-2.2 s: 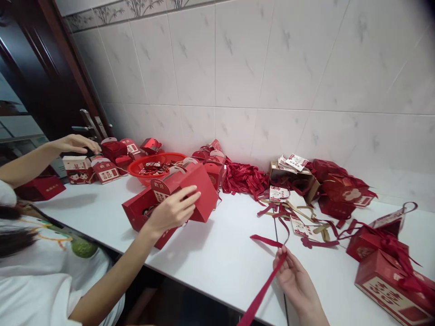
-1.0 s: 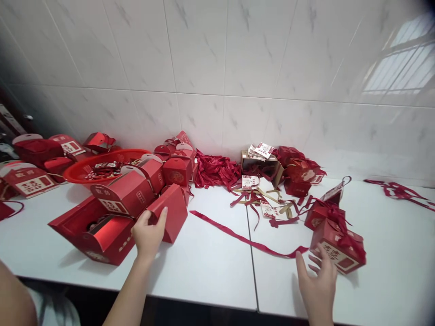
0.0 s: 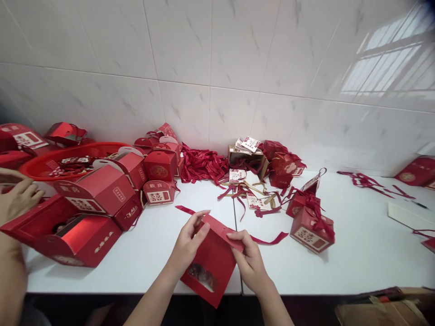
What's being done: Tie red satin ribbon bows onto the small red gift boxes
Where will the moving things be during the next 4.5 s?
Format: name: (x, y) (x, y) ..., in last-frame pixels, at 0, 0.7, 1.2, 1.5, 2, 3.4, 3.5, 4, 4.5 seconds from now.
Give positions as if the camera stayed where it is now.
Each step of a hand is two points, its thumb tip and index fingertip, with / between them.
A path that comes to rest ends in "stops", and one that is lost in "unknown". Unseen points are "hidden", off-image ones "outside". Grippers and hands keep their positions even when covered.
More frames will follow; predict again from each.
red tapered gift box with window: (211, 260) (213, 261) (214, 242) (214, 251) (211, 250) (217, 245) (218, 245) (217, 245) (222, 294)
white printed wedding card: (258, 202) (258, 203) (249, 202) (216, 230) (214, 240) (218, 239) (219, 239) (218, 239) (228, 283)
short red handle strap: hidden hidden hidden hidden hidden (266, 202) (266, 203) (266, 200) (255, 267)
left hand: (208, 223)/(209, 214) (204, 238)/(200, 237) (206, 223)/(203, 221) (207, 222)/(203, 217) (209, 230)/(200, 220) (215, 230)/(209, 232) (215, 229)/(209, 233) (214, 229)/(209, 232) (223, 266)/(221, 268)
right hand: (235, 245)/(228, 239) (251, 205)/(253, 200) (268, 196)/(263, 195) (237, 244)/(230, 243) (224, 224)/(225, 217) (266, 187)/(267, 186) (268, 187)/(271, 187) (265, 188)/(267, 187) (245, 236)/(239, 241)

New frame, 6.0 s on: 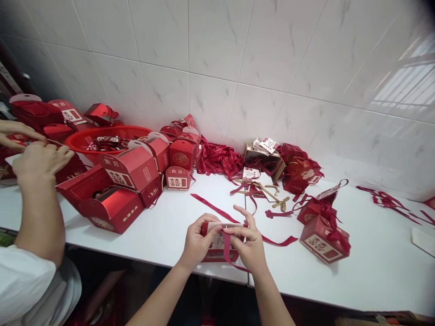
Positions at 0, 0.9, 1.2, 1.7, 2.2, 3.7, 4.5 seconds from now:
red tapered gift box with window: (221, 249) (215, 275) (230, 253) (241, 245) (240, 242) (235, 240) (230, 248)
white printed wedding card: (219, 239) (218, 274) (233, 253) (240, 253) (237, 247) (236, 249) (238, 251)
short red handle strap: (227, 255) (225, 244) (222, 251) (227, 257) (226, 263) (231, 288) (239, 267)
left hand: (220, 225)/(219, 227) (224, 235)/(229, 224) (222, 242)/(226, 236) (224, 251)/(235, 242) (222, 261)/(230, 254) (222, 278)/(235, 268) (224, 256)/(238, 255)
right hand: (229, 232)/(224, 230) (222, 264)/(235, 258) (227, 264)/(236, 263) (229, 262)/(237, 265) (232, 260)/(236, 264) (239, 270)/(237, 286) (232, 256)/(230, 251)

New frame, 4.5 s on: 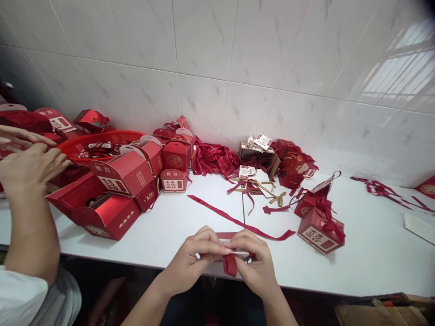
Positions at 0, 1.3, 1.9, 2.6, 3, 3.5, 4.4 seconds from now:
long red satin ribbon: (241, 224) (241, 224) (241, 224) (241, 224) (241, 224) (231, 252) (261, 235)
red tapered gift box with window: (224, 246) (223, 254) (302, 185) (317, 178) stops
white printed wedding card: (229, 249) (224, 247) (311, 180) (319, 172) stops
short red handle strap: (230, 264) (231, 230) (340, 172) (322, 162) stops
left hand: (220, 255)/(233, 253) (219, 234)/(218, 223) (210, 237)/(208, 228) (210, 236)/(209, 229) (212, 240)/(214, 236) (228, 257)/(232, 256) (131, 172)/(82, 155)
right hand: (228, 254)/(226, 249) (228, 238)/(230, 232) (321, 188)/(325, 193) (343, 151)/(350, 149) (271, 199)/(269, 196) (237, 250)/(238, 253) (299, 228)/(295, 232)

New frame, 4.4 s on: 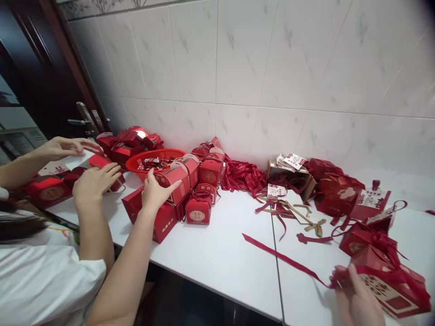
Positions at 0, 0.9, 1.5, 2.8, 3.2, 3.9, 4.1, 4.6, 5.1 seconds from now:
long red satin ribbon: (298, 265) (287, 255) (270, 262) (263, 254) (276, 262) (245, 250) (243, 253) (241, 248) (239, 245)
small red gift box with rounded flaps: (173, 184) (246, 248) (243, 247) (252, 250) (243, 252) (238, 254) (236, 257) stops
left hand: (179, 183)/(150, 167) (255, 272)/(262, 239) (250, 255)/(246, 226) (256, 258)/(261, 223) (238, 233)/(223, 211) (234, 232)/(226, 218) (228, 231)/(224, 220) stops
right hand: (350, 265)/(345, 271) (295, 260)/(291, 261) (277, 268)/(267, 278) (260, 245)/(258, 229) (310, 279)/(303, 283) (247, 233)/(245, 240) (240, 234)/(239, 241) (238, 237)/(239, 246) (237, 236)/(238, 246)

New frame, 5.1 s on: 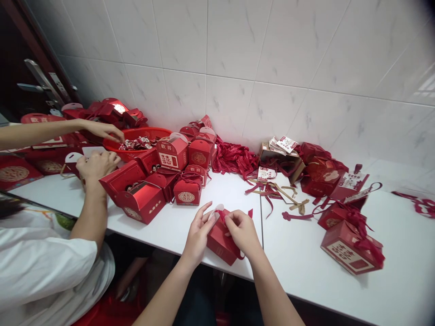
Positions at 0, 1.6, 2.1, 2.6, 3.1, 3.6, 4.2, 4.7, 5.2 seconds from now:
long red satin ribbon: (227, 224) (231, 217) (234, 216) (235, 216) (236, 218) (239, 218) (238, 216) (240, 214) (236, 199)
small red gift box with rounded flaps: (223, 237) (227, 234) (233, 234) stops
left hand: (216, 215)/(212, 202) (208, 222)/(213, 222) (206, 213)/(213, 211) (188, 196)/(195, 190) (220, 174)/(223, 171) (232, 169)/(235, 169) (241, 178)/(241, 164) (246, 203)/(243, 169) (234, 191)/(237, 173)
right hand: (225, 215)/(226, 225) (250, 241)/(241, 246) (264, 228)/(260, 218) (281, 216)/(278, 213) (287, 187)/(283, 181) (279, 184)/(278, 180) (266, 183)/(264, 183) (249, 195)/(237, 197) (252, 202)/(239, 198)

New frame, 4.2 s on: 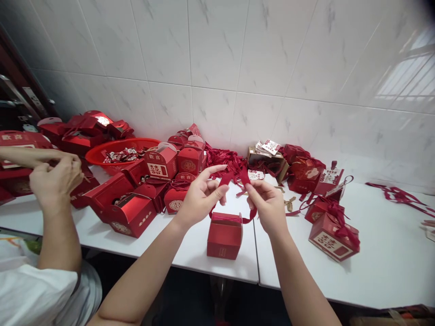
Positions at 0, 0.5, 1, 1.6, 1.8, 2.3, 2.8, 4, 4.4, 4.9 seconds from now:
long red satin ribbon: (226, 218) (229, 216) (224, 202) (225, 224) (228, 228) (227, 224) (229, 228) (238, 228) stops
small red gift box with rounded flaps: (225, 236) (225, 236) (225, 236) (226, 235) (228, 237) (228, 234) (229, 234) (236, 239) stops
left hand: (227, 182)/(226, 169) (233, 205)/(229, 174) (222, 194)/(224, 178) (180, 228)/(184, 224) (173, 230)/(179, 226) (219, 224)/(215, 220) (223, 229)/(213, 222) (238, 230)/(238, 217) (244, 236)/(245, 223) (244, 240)/(246, 224)
right hand: (250, 185)/(249, 185) (235, 197)/(225, 201) (240, 203)/(227, 201) (273, 232)/(275, 245) (278, 235)/(279, 247) (252, 222)/(249, 213) (240, 226)/(245, 218) (252, 219)/(254, 220) (251, 215)/(261, 218) (252, 215)/(260, 220)

